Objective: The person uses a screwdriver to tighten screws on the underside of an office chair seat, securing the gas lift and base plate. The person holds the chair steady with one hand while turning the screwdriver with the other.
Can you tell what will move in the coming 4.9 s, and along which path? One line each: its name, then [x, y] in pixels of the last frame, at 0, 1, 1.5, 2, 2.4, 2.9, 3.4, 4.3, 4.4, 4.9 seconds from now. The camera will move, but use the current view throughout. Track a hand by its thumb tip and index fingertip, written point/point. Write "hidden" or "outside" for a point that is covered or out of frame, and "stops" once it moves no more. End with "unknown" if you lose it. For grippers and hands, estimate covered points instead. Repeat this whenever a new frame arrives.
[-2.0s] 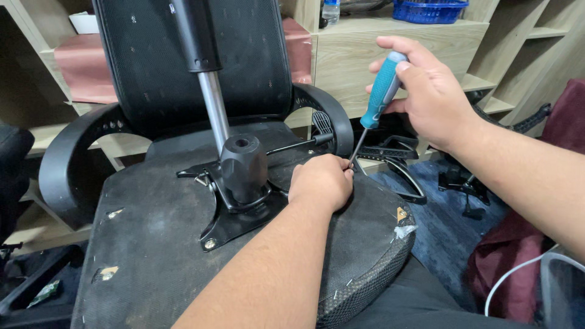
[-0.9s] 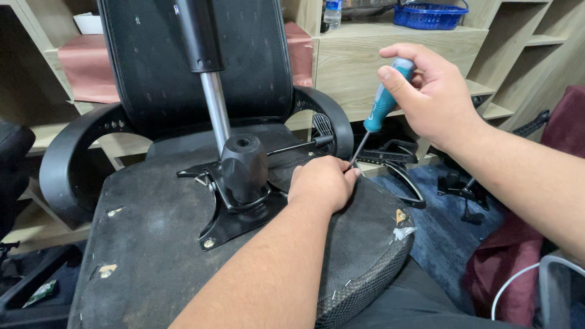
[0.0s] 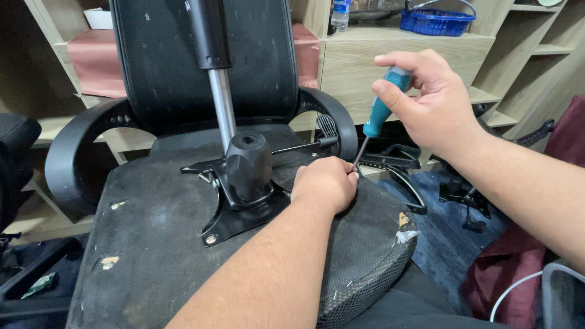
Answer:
right hand: [381, 89]/[381, 61] [384, 89]/[394, 56] [381, 83]/[384, 62] [382, 84]/[382, 61] [381, 86]/[377, 56] [379, 89]/[376, 57] [378, 86]/[373, 62] [379, 89]/[372, 67] [380, 90]/[375, 68] [385, 85]/[380, 59]

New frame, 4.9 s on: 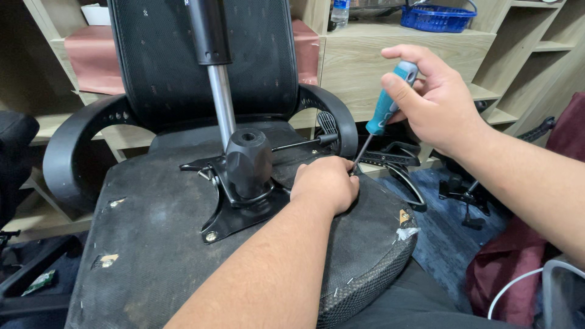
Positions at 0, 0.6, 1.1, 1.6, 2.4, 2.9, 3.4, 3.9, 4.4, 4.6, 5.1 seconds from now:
left hand: [355, 179]/[353, 171] [357, 181]/[353, 173] [356, 181]/[351, 169] [357, 181]/[349, 176] [357, 183]/[346, 184] [375, 193]/[342, 163] [384, 204]/[349, 163] [385, 205]/[364, 177] stops
right hand: [387, 82]/[382, 54] [406, 76]/[389, 53] [400, 79]/[386, 54] [414, 70]/[398, 48] [388, 82]/[387, 55] [383, 83]/[378, 52] [379, 87]/[379, 58] [377, 90]/[384, 57] [377, 81]/[380, 56] [390, 73]/[380, 51] [382, 76]/[376, 49]

